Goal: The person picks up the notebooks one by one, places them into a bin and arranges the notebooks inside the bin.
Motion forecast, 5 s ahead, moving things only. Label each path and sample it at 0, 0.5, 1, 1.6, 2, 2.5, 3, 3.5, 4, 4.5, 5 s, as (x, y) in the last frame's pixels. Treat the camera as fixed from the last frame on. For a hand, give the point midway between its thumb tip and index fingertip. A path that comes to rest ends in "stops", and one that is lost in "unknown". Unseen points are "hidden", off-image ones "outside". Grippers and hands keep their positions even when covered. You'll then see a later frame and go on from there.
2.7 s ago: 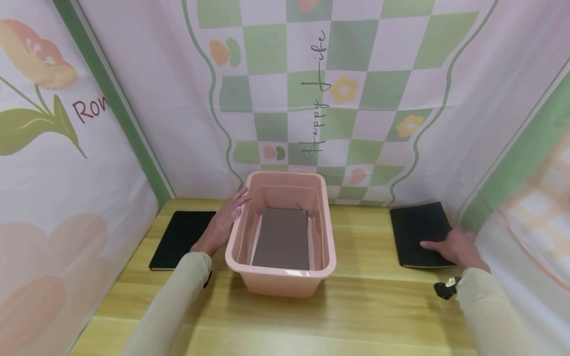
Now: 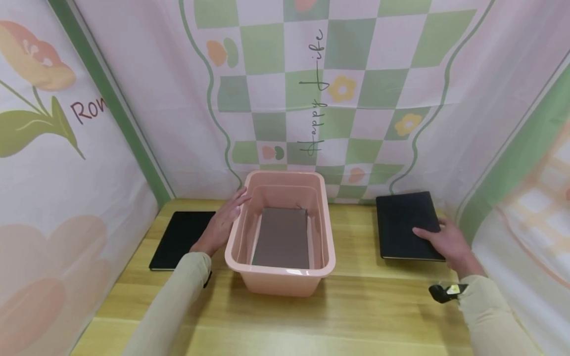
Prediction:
black notebook: (410, 226) (405, 223) (403, 219) (402, 213) (402, 208) (400, 206) (395, 204) (391, 202) (383, 200) (378, 200) (373, 198)
right hand: (437, 221) (435, 218) (434, 213) (434, 207) (431, 202) (429, 200) (423, 198) (417, 196) (412, 193) (403, 196) (398, 190)

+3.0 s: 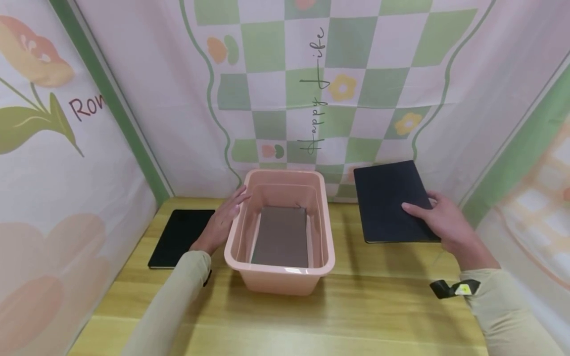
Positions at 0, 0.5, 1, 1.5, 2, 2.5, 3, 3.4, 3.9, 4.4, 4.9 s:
black notebook: (395, 203) (390, 202) (383, 199) (378, 199) (373, 198) (366, 194) (363, 190) (361, 186) (354, 181) (342, 178) (328, 173)
right hand: (422, 197) (416, 196) (412, 192) (402, 195) (398, 189) (395, 183) (393, 180) (392, 176) (381, 172) (374, 164) (360, 159)

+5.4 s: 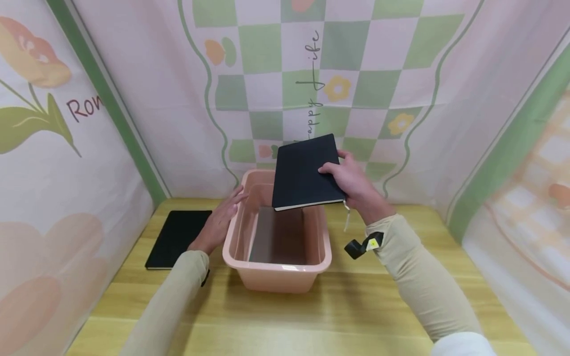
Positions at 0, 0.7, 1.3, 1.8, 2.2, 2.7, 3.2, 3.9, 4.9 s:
black notebook: (307, 173) (297, 179) (286, 186) (280, 200) (275, 205) (273, 209) (270, 208) (268, 206) (277, 217)
right hand: (341, 158) (328, 162) (315, 168) (306, 180) (298, 191) (295, 192) (292, 193) (289, 192) (297, 197)

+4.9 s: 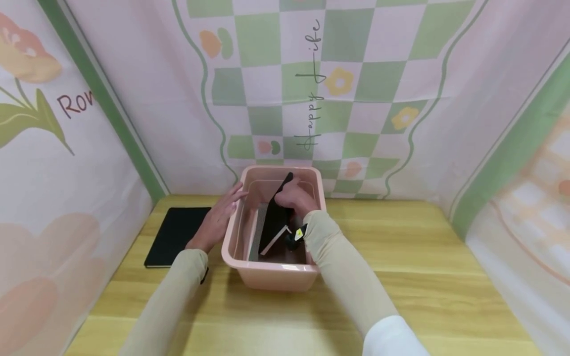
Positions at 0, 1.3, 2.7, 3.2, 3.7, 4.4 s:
black notebook: (277, 216) (272, 220) hidden hidden (280, 231) (280, 231)

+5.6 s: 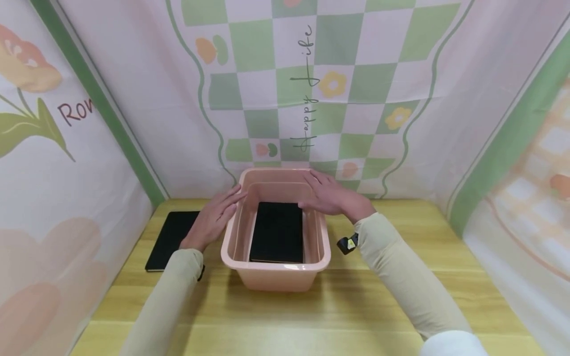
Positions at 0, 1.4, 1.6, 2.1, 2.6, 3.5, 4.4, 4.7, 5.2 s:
right hand: (313, 187) (323, 201) stops

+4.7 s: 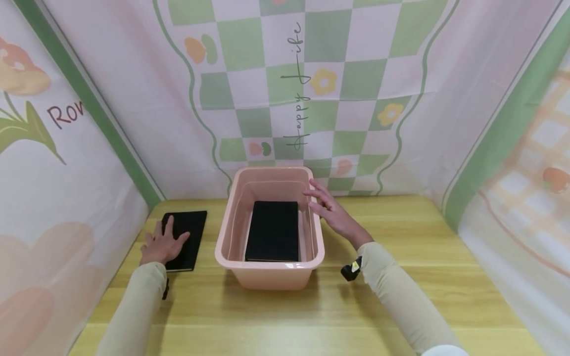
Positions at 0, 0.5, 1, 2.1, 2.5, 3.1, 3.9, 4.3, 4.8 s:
left hand: (192, 224) (190, 232) (186, 237) (184, 241) (183, 242) (179, 239) (177, 236) (176, 234) (172, 227)

